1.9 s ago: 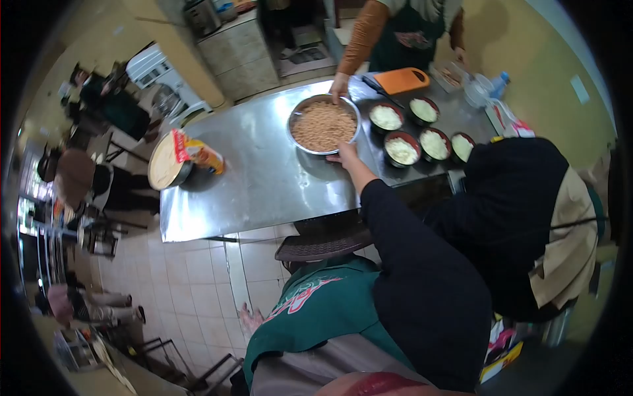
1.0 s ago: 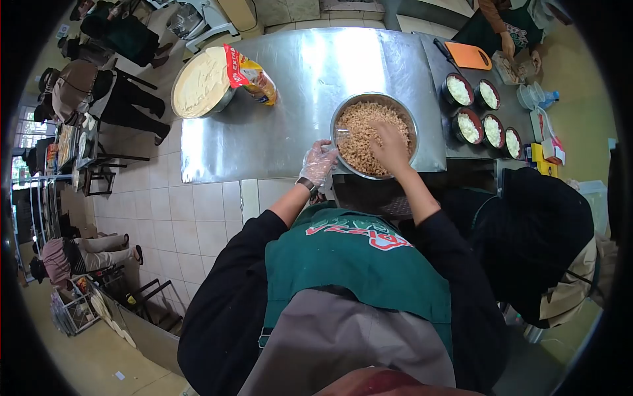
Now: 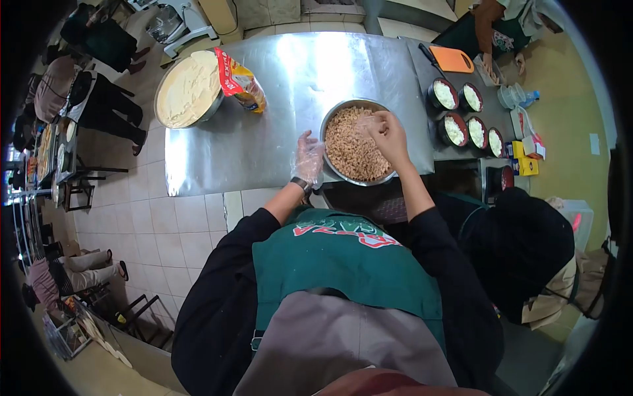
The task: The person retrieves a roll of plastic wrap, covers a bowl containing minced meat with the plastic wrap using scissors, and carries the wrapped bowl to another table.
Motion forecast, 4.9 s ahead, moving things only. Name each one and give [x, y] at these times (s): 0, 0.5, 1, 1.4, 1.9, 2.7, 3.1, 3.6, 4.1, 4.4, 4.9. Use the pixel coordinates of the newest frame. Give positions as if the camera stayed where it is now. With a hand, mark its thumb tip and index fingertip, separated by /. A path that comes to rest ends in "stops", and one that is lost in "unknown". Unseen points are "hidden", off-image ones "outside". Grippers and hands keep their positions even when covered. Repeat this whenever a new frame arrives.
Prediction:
small clear plastic cup: [365, 125] [377, 128] [415, 141] [417, 148] stops
left hand: [323, 145]/[308, 131] [376, 140]/[374, 117] [328, 152]/[311, 141] [322, 157]/[297, 140] [326, 163]/[292, 150] [302, 299]/[294, 293] [301, 320]/[298, 315] outside outside outside outside
right hand: [371, 129]/[375, 114] [382, 135]/[383, 115] [417, 142]/[423, 130] [391, 149]/[394, 147] [392, 142]/[393, 137] [336, 170]/[330, 158] [278, 314]/[273, 314] [241, 272]/[240, 269] [187, 264]/[189, 261] [172, 272]/[172, 270] [159, 284]/[160, 279]

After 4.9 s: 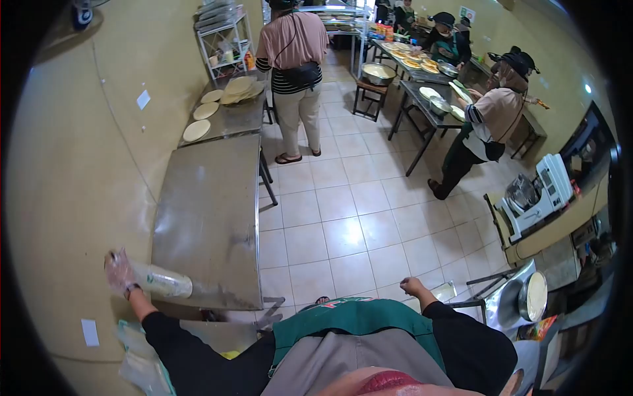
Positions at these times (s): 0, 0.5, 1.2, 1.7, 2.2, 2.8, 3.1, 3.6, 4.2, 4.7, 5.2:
metal bowl of diced meat: [510, 388] [510, 388] [510, 388] [510, 388] [510, 388] [510, 388] [510, 388] [512, 386] [522, 376] stops
roll of plastic wrap: [153, 278] [155, 273] [339, 198] [448, 358] outside [489, 351] [482, 354] [486, 354] [491, 353] [501, 360] [509, 360]
left hand: [122, 250]/[112, 256] [127, 238]/[114, 231] [389, 230]/[405, 213] [456, 317]/[453, 301] [495, 377]/[501, 362] [501, 331]/[498, 320] [491, 340]/[484, 333] [492, 343]/[485, 338] [493, 344]/[484, 333] [500, 346]/[498, 334] [519, 335]/[514, 319]
right hand: [400, 286]/[401, 284] [387, 289]/[388, 289] [376, 225]/[348, 225] outside/[476, 393] outside [518, 363]/[510, 363] [526, 363]/[530, 361] outside [519, 377]/[515, 376] [513, 373]/[507, 376] [505, 378]/[520, 368]

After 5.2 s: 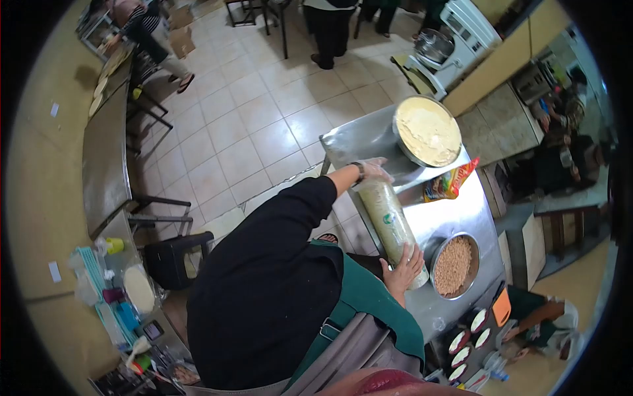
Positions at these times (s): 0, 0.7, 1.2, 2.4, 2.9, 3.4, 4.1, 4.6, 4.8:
roll of plastic wrap: [392, 228] [386, 219] [381, 221] [402, 248] [410, 277] [403, 225] [407, 211] stops
left hand: [392, 183]/[386, 161] [253, 273]/[241, 266] [248, 320]/[240, 318] [238, 240]/[237, 233] [310, 227]/[313, 217] [263, 260]/[265, 249] [258, 245]/[253, 236] [216, 187]/[213, 183] [214, 167]/[212, 165]
right hand: [386, 260]/[409, 244] [395, 253]/[415, 235] [391, 245]/[410, 230] [389, 261]/[411, 255] [366, 306]/[381, 302] [414, 281]/[423, 273] [388, 327]/[384, 313] [320, 192]/[316, 181] [317, 144]/[316, 140]

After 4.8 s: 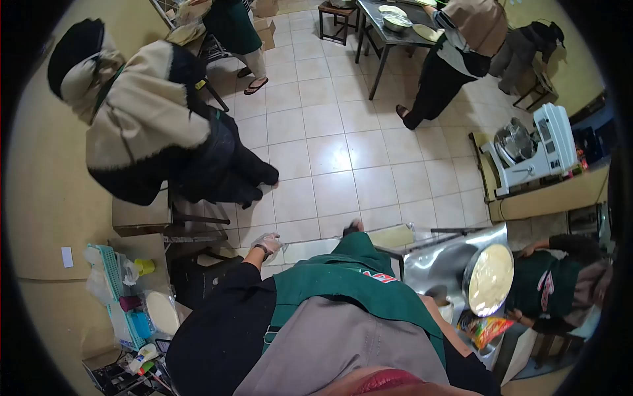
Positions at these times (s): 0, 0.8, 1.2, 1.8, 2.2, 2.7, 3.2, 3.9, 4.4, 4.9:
green-handled scissors: hidden hidden hidden hidden hidden outside outside hidden hidden [270, 44]
left hand: [282, 244]/[278, 236] [299, 131]/[295, 133] [279, 75]/[276, 76] [287, 37]/[284, 40] [275, 35]/[273, 36] [258, 17]/[255, 23] [281, 3]/[281, 6] outside/[301, 2] [321, 16]/[322, 21] [331, 22]/[333, 28]
right hand: [406, 309]/[406, 299] [412, 80]/[413, 78] [386, 32]/[385, 32] outside outside outside outside outside [266, 9]/[264, 13] [269, 43]/[266, 47]

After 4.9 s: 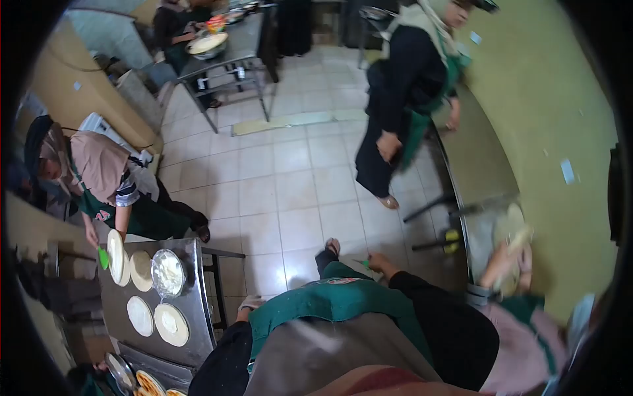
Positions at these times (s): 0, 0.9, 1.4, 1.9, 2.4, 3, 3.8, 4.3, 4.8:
green-handled scissors: [364, 263] [321, 105] [321, 57] [285, 18] [264, 8] [256, 15] stops
left hand: [265, 301]/[265, 293] [246, 133]/[243, 137] [271, 74]/[267, 79] [273, 65]/[269, 72] [273, 54]/[271, 60] [282, 44]/[281, 50] [273, 36]/[273, 42] stops
right hand: [366, 266]/[369, 260] [324, 105]/[323, 105] [323, 58]/[323, 57] [289, 19]/[287, 18] [267, 8]/[264, 7] [257, 16]/[255, 16] [256, 18]/[253, 18] stops

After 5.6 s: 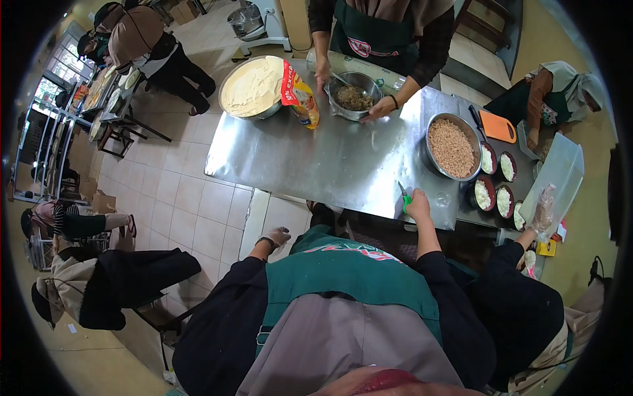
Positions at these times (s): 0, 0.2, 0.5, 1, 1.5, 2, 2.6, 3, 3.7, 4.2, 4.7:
green-handled scissors: [405, 197] [405, 197] [407, 196] [402, 196] [391, 164] [409, 182] [393, 117] [382, 123] [379, 122] [411, 102] [418, 88]
left hand: [290, 236]/[287, 231] [292, 236]/[289, 231] [291, 236]/[289, 231] [289, 237]/[287, 233] [329, 185]/[331, 181] [376, 124]/[382, 121] [377, 134]/[379, 133] [373, 137]/[376, 135] [368, 138]/[372, 134] [362, 134]/[365, 127] [355, 122]/[352, 110]
right hand: [408, 201]/[414, 195] [408, 201]/[413, 196] [408, 201]/[413, 196] [406, 199]/[410, 192] [390, 163]/[388, 167] [405, 185]/[408, 180] [391, 117]/[396, 123] [383, 125]/[385, 125] [377, 125]/[384, 125] [407, 101]/[410, 109] [418, 85]/[417, 93]

